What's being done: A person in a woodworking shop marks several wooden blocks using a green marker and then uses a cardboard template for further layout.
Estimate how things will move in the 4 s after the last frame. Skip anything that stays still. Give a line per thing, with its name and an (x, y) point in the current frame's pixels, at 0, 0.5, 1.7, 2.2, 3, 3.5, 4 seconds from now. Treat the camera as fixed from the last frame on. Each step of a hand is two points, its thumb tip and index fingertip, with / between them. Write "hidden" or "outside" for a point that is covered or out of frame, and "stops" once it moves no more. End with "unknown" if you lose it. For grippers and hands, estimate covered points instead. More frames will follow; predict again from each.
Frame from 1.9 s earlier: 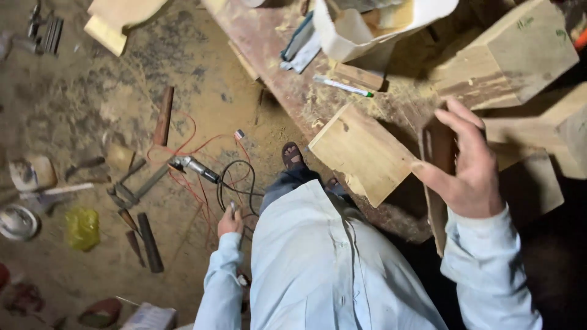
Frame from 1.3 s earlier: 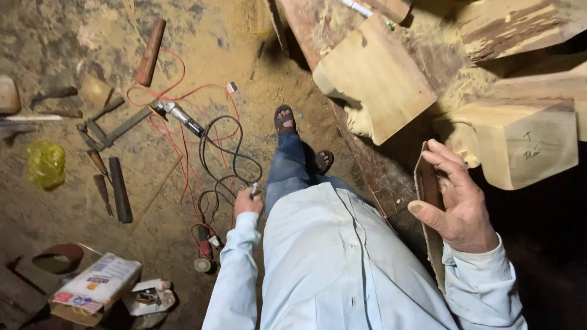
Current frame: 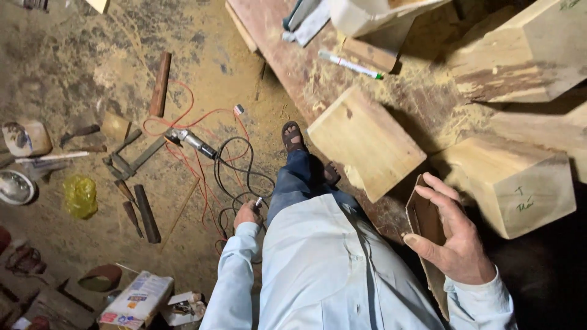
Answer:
black HUKAN cardboard template: (427, 238) (437, 208) (462, 285) (459, 279) (427, 220) (419, 189) (416, 183)
blue and white pen: (258, 203) (254, 144) (273, 183) (265, 141) (289, 128) (291, 122) (300, 109)
left hand: (257, 210)/(258, 209) (262, 146)/(256, 155) (275, 188)/(275, 190) (280, 142)/(284, 140) (313, 150)/(305, 121) (315, 147)/(307, 117) (311, 120)/(319, 108)
right hand: (409, 236)/(419, 190) (418, 208)/(439, 156) (431, 294)/(444, 247) (432, 284)/(450, 233) (417, 212)/(444, 163) (385, 191)/(436, 137) (384, 178)/(428, 124)

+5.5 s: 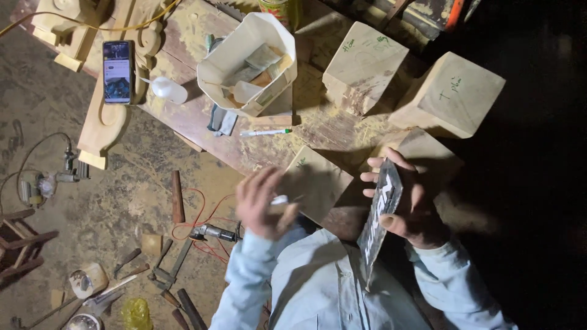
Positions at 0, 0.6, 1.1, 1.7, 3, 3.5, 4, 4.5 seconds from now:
black HUKAN cardboard template: (381, 218) (321, 213) (394, 204) (578, 241) outside outside (386, 53) (376, 64)
blue and white pen: (279, 200) (284, 210) (243, 223) (345, 225) (318, 75) (316, 103) (348, 94) (316, 100)
carved wooden block marked Hậu: (314, 185) (282, 174) (275, 169) stops
dark-streaked carved wooden block marked Hậu: (363, 68) (363, 68) (363, 68) (363, 68) (360, 60) (356, 74) (352, 71) (352, 71)
left hand: (308, 206)/(288, 177) (308, 205)/(269, 176) (269, 211)/(227, 188) (362, 204)/(348, 190) (334, 66)/(317, 64) (342, 87)/(332, 95) (365, 81)/(365, 79) (340, 89)/(316, 86)
right hand: (375, 224)/(385, 151) (300, 208)/(300, 155) (410, 183)/(395, 125) outside outside (478, 35)/outside (407, 35)/(356, 14) (387, 43)/(375, 12)

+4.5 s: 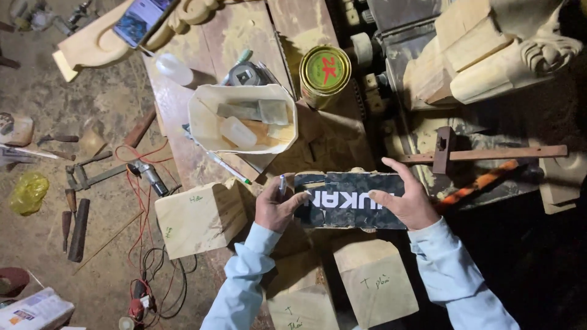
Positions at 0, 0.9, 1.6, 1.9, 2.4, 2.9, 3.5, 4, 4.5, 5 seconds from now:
blue and white pen: (283, 184) (285, 199) (285, 211) (284, 210) (285, 215) (295, 238) (289, 230) (288, 231) (285, 214) (286, 217)
left hand: (307, 193)/(292, 173) (309, 202)/(295, 184) (299, 203)/(292, 194) (298, 200)/(294, 195) (299, 203)/(296, 199) (304, 217)/(305, 223) (306, 219)/(300, 205) (302, 217)/(300, 209) (299, 202)/(298, 197) (299, 204)/(297, 199)
right hand: (369, 192)/(384, 157) (333, 242)/(321, 176) (333, 232)/(318, 175) (334, 233)/(318, 176) (336, 235)/(316, 179) (321, 222)/(316, 177) (319, 227)/(316, 175) (318, 218)/(318, 184) stops

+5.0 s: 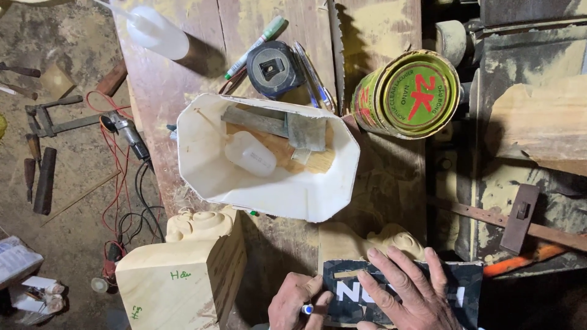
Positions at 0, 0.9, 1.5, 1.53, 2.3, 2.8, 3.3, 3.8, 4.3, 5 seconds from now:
blue and white pen: (307, 309) (309, 311) (314, 309) (314, 307) outside (347, 328) (358, 327) outside outside outside
left hand: (326, 290)/(324, 280) (324, 296)/(322, 287) (324, 297)/(322, 290) (324, 296)/(320, 296) outside (370, 329)/(372, 299) (363, 307)/(358, 308) outside/(347, 304) (383, 317)/(379, 312) outside/(356, 305)
right hand: (359, 324)/(359, 273) (360, 324)/(359, 273) (355, 322)/(363, 280) (354, 322)/(363, 283) (351, 319)/(349, 301) (369, 317)/(355, 291) (365, 315)/(354, 299) (355, 321)/(345, 292) (362, 312)/(363, 288) outside/(352, 293)

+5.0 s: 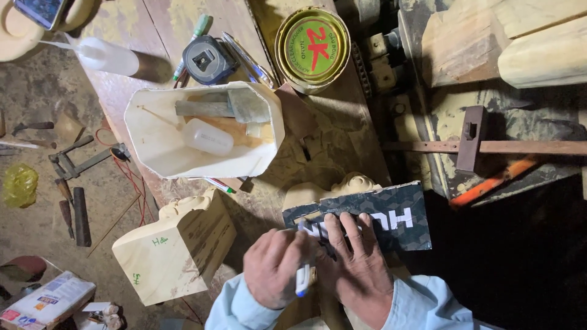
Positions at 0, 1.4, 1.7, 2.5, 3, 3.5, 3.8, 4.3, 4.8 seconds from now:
black HUKAN cardboard template: (358, 222) (356, 221) (358, 221) (358, 222) (357, 225) (477, 199) (539, 256) (506, 325) outside
blue and white pen: (302, 270) (291, 266) (295, 265) (287, 268) (247, 327) outside outside outside outside
left hand: (319, 258)/(304, 237) (309, 267)/(294, 236) (314, 264)/(300, 238) (308, 258)/(296, 235) (263, 311)/(262, 300) outside/(249, 314) outside outside outside
right hand: (331, 273)/(315, 236) (325, 261)/(306, 236) (323, 255)/(307, 233) (333, 261)/(307, 236) (331, 259)/(323, 199) (515, 198)/(515, 182) (562, 240)/(543, 235) (473, 261)/(439, 250) outside

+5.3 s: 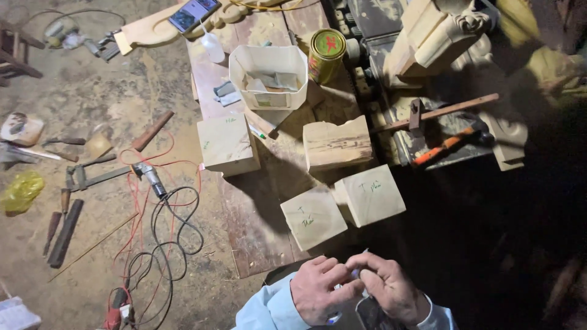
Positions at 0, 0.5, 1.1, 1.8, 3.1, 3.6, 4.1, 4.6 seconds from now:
black HUKAN cardboard template: (371, 312) (456, 293) (468, 295) (429, 324) (467, 297) (353, 319) (316, 281) (322, 305)
blue and white pen: (355, 273) (445, 253) (480, 259) (458, 304) (484, 266) (360, 278) (319, 246) (318, 259)
dark-streaked carved wooden block marked Hậu: (337, 146) (337, 146) (335, 146) (322, 114) (347, 124) stops
carved wooden block marked T Trái: (313, 217) (313, 217) (313, 217) (313, 217) (283, 236) (273, 237) (278, 235) (267, 230)
left hand: (358, 296)/(362, 284) (259, 199)/(248, 184) (310, 149)/(326, 129) (343, 143)/(357, 136) (273, 267)/(289, 211) (258, 278)/(230, 219) (272, 251)/(255, 211) (250, 227)/(246, 219)
right hand: (363, 270)/(347, 270) (450, 262)/(433, 244) (465, 257)/(455, 250) (428, 278)/(414, 278) (451, 239)/(432, 231) (336, 260)/(331, 251) (301, 239)/(310, 224) (311, 264)/(308, 237)

